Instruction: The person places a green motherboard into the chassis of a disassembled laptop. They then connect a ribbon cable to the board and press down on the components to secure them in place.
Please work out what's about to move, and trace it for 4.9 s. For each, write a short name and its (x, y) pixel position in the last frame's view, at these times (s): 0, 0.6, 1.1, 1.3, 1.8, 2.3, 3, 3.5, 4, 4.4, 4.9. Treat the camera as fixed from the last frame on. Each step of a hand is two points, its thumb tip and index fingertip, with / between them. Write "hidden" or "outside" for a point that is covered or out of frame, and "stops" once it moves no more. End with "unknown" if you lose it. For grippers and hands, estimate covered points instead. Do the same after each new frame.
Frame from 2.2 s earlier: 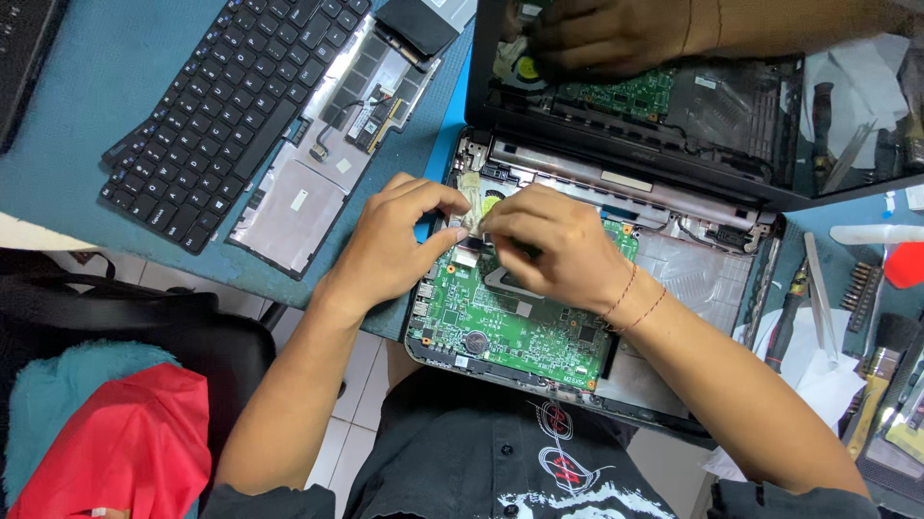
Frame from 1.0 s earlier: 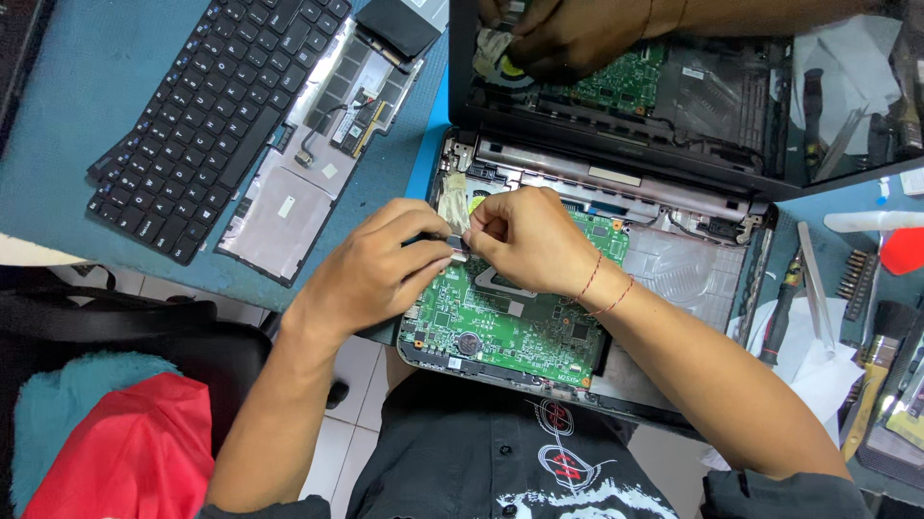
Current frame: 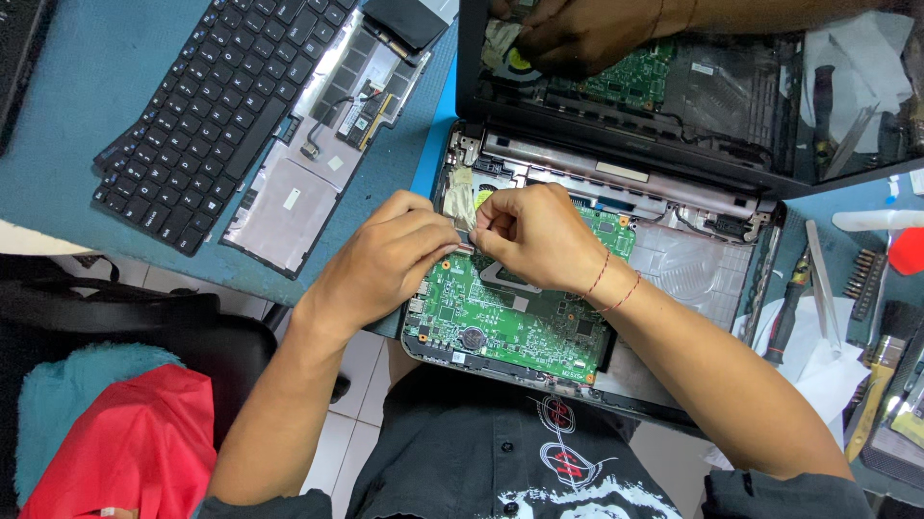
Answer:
left hand: (454, 244)/(463, 243) (454, 240)/(463, 243) (453, 242)/(457, 244) (453, 242)/(456, 246) (453, 245)/(456, 248) (451, 248)/(455, 253) (452, 243)/(453, 248) (464, 262)/(438, 267) (465, 272)/(457, 257) (466, 271)/(456, 257) (482, 269)/(462, 248)

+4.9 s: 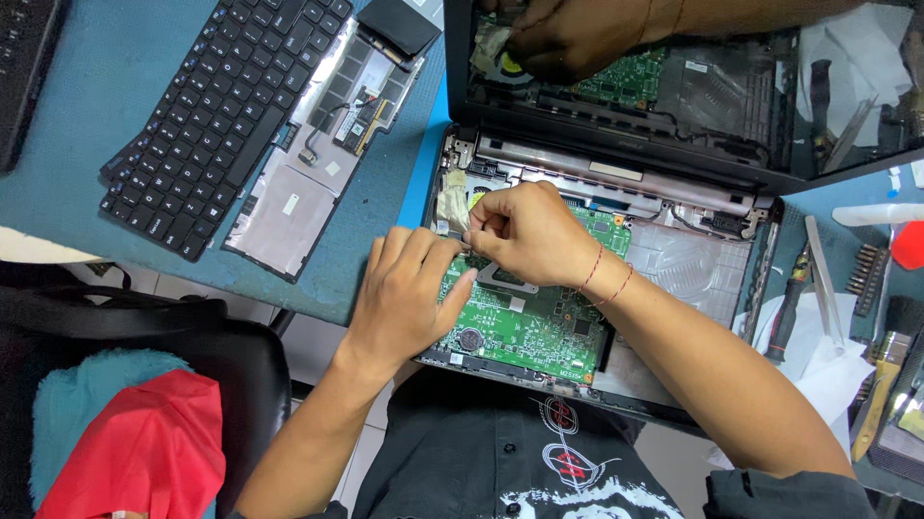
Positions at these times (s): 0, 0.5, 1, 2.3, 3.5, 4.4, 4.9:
left hand: (475, 270)/(456, 250) (472, 276)/(458, 259) (465, 265)/(459, 258) (442, 247)/(453, 250) (435, 242)/(431, 268) (439, 248)/(451, 246) (436, 246)/(447, 224)
right hand: (479, 237)/(477, 239) (478, 239)/(476, 243) (476, 239)/(477, 244) (483, 256)/(479, 245) (477, 246)/(478, 248) (465, 250)/(476, 247) (468, 254)/(479, 237)

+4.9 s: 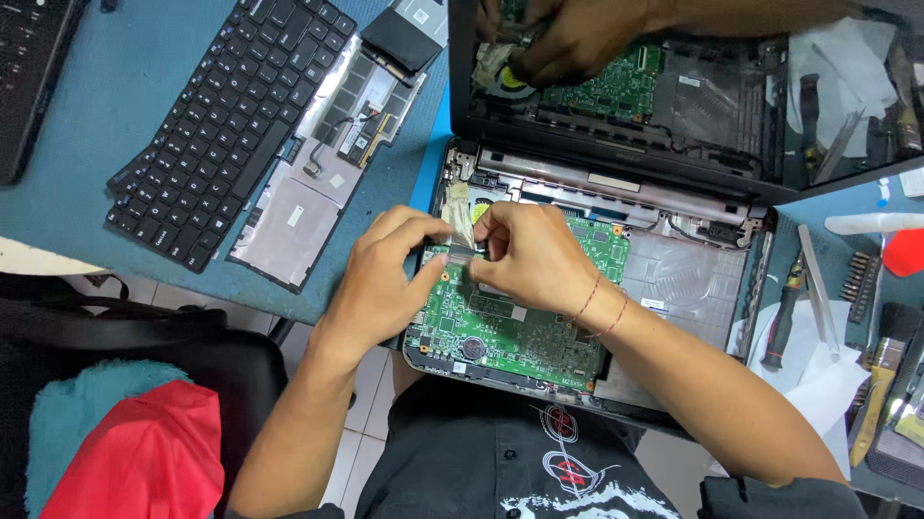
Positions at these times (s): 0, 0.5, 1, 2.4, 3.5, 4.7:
left hand: (440, 257)/(451, 235) (442, 286)/(457, 268) (454, 293)/(455, 274) (469, 254)/(454, 223) (476, 254)/(457, 226) (458, 219)/(447, 189)
right hand: (471, 264)/(482, 247) (481, 293)/(465, 270) (479, 314)/(472, 290) (484, 242)/(464, 203) (485, 217)/(462, 188) (457, 176)/(459, 182)

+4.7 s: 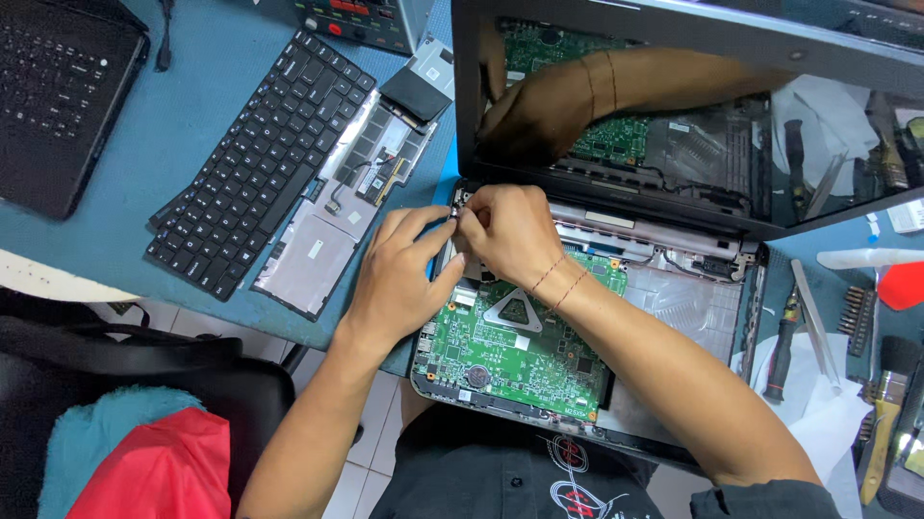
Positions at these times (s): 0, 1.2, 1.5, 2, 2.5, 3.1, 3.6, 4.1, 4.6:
left hand: (465, 253)/(455, 226) (456, 197)/(458, 204) (450, 214)/(448, 222) (445, 232)/(453, 216) (472, 243)/(462, 227) (466, 263)/(467, 233) (465, 265)/(475, 227) (463, 264)/(472, 226) (471, 282)/(474, 220)
right hand: (465, 213)/(467, 219) (473, 223)/(470, 216) (474, 231)/(464, 221) (474, 233)/(464, 221) (478, 227)/(471, 212) (479, 232)/(471, 216) (504, 280)/(479, 275) (590, 320)/(561, 303) (738, 315)/(740, 303)

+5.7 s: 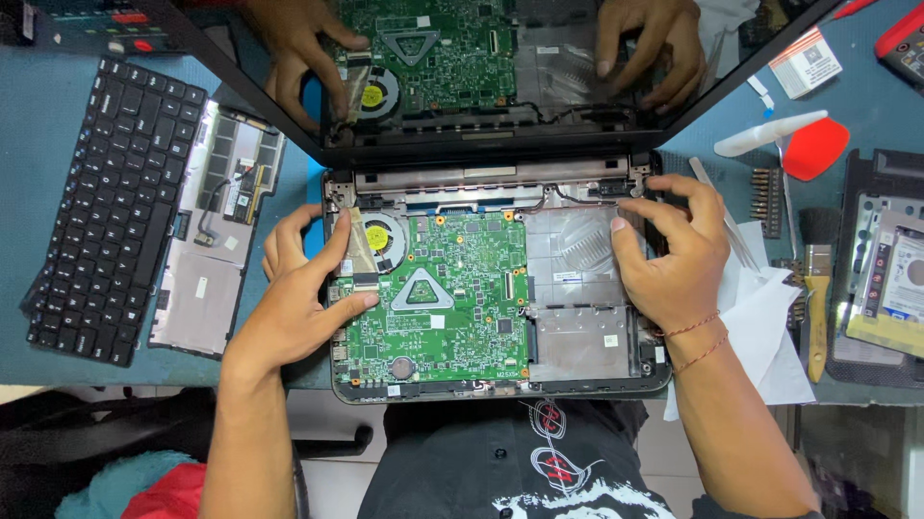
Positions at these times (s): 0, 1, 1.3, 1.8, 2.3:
right hand: (621, 216)/(623, 205) (615, 221)/(619, 214) (617, 221)/(621, 212) (629, 212)/(644, 189) (623, 188)/(632, 169)

